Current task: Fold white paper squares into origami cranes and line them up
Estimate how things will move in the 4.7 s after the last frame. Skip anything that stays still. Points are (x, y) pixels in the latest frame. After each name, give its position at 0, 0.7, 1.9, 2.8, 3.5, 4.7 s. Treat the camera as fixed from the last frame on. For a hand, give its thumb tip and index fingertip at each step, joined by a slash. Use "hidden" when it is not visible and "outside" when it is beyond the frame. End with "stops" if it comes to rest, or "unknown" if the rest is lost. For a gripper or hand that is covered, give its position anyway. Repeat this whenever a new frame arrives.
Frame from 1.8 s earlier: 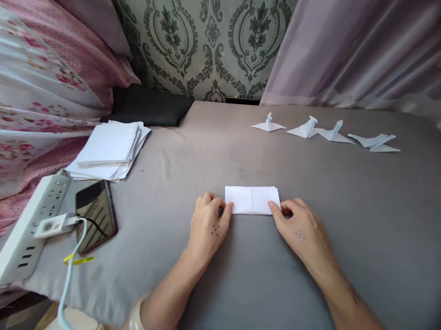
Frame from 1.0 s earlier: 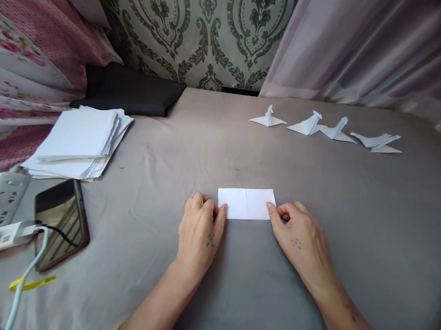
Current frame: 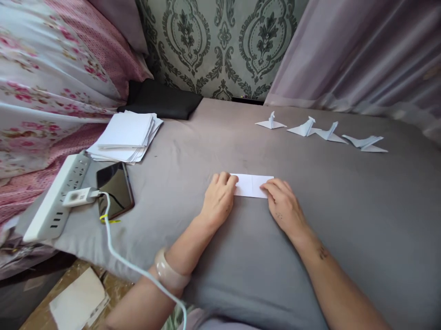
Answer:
white paper square: (252, 185) (249, 184) (254, 176) (238, 176) (248, 181) (239, 177)
left hand: (232, 187)/(236, 187) (229, 191)/(238, 186) (242, 188)/(241, 177) (250, 176)/(252, 172) (243, 180)/(240, 177) (226, 181)/(221, 171)
right hand: (269, 191)/(262, 189) (240, 193)/(261, 186) (265, 185)/(264, 186) (265, 198)/(261, 192) (275, 188)/(273, 185) (267, 198)/(253, 192)

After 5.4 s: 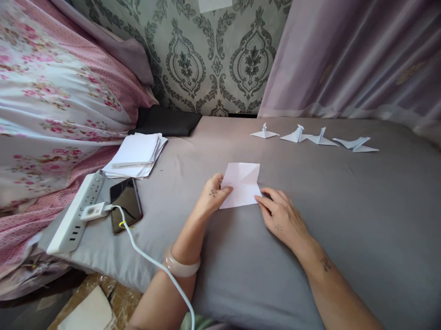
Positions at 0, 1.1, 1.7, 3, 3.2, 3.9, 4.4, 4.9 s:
white paper square: (240, 184) (249, 179) (247, 170) (251, 177) (253, 179) (249, 180) (244, 181) (244, 181)
left hand: (235, 189)/(232, 181) (241, 184)/(241, 179) (235, 175)/(237, 174) (237, 180)/(239, 177) (242, 181)/(245, 178) (245, 180)/(250, 178) stops
right hand: (262, 203)/(252, 199) (274, 186)/(269, 189) (277, 188)/(283, 178) (270, 198)/(280, 175) (266, 203)/(290, 171) (266, 198)/(262, 183) (260, 205)/(251, 189) (262, 202)/(255, 195)

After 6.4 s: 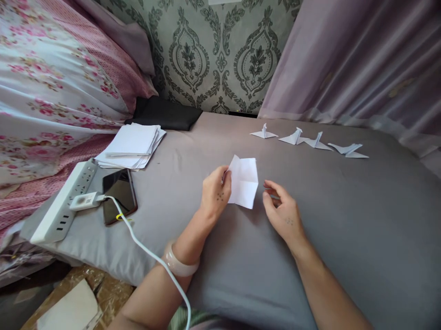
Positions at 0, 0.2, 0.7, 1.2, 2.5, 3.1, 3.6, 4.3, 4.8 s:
left hand: (233, 174)/(236, 174) (234, 175)/(236, 173) (222, 174)/(217, 165) (245, 201)/(244, 195) (245, 190)/(242, 195) (245, 189)/(244, 196) (245, 189)/(244, 196) (236, 189)/(235, 188) (233, 180)/(233, 183)
right hand: (264, 193)/(263, 182) (262, 190)/(266, 183) (263, 202)/(252, 195) (268, 203)/(254, 190) (259, 196)/(257, 199) (269, 194)/(264, 190) (260, 196)/(258, 200) (256, 198)/(244, 195) (255, 200)/(242, 192)

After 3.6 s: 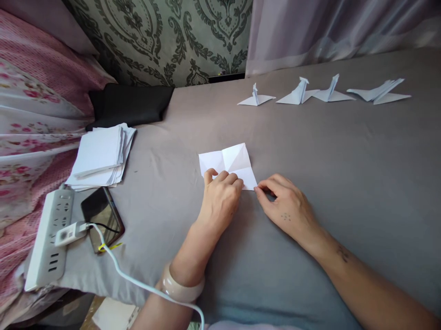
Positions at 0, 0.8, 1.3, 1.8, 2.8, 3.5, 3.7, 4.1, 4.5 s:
left hand: (239, 184)/(240, 191) (228, 186)/(227, 186) (221, 178)/(222, 180) (223, 171)/(227, 174) (228, 172)/(235, 171) (221, 182)/(222, 179) (220, 180)/(222, 176) (228, 184)/(227, 173) (229, 182)/(226, 180)
right hand: (259, 189)/(258, 193) (254, 193)/(240, 190) (254, 195)/(236, 187) (252, 197)/(236, 186) (251, 196)/(233, 185) (247, 194)/(234, 188) (249, 198)/(234, 188) (245, 197)/(234, 185) (257, 203)/(243, 191)

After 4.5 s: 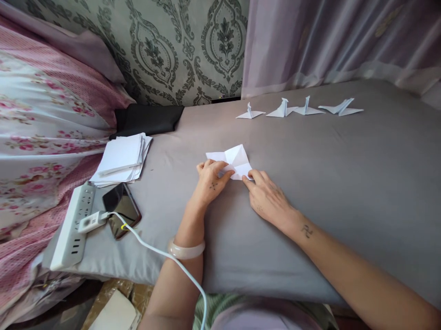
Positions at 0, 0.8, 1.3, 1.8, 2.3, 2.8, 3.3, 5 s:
white paper square: (231, 162) (257, 170) (248, 175) (244, 172) (243, 171) (241, 171) (242, 172) (235, 174)
left hand: (232, 172)/(229, 171) (236, 186)/(238, 185) (226, 192)/(226, 188) (224, 192)/(225, 191) (222, 188)/(224, 190) (221, 187)/(223, 191) (225, 192)/(234, 195) (238, 200)/(240, 191)
right hand: (255, 187)/(244, 181) (262, 198)/(254, 176) (243, 196)/(242, 193) (237, 189)/(241, 193) (235, 186)/(241, 191) (236, 186)/(242, 189) (240, 186)/(245, 188) (231, 182)/(239, 190)

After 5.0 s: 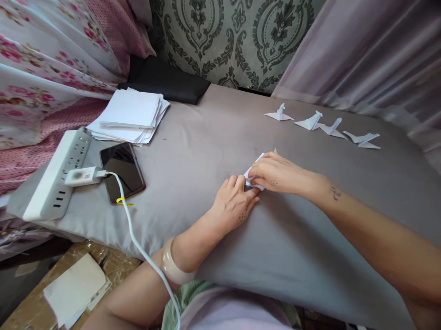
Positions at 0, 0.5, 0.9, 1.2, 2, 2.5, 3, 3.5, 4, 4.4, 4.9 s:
left hand: (258, 199)/(258, 190) (255, 201)/(257, 191) (237, 187)/(241, 184) (233, 183)/(240, 180) (238, 181)/(238, 183) (236, 179)/(237, 182) (236, 180)/(239, 183) (242, 181)/(240, 184) stops
right hand: (255, 179)/(260, 189) (256, 179)/(253, 186) (252, 181)/(249, 184) (252, 181)/(250, 185) (255, 179)/(251, 183) (250, 181)/(249, 185) (249, 182)/(245, 181) (248, 184)/(246, 180) (256, 172)/(247, 166) (267, 200)/(256, 190) (259, 203)/(254, 189)

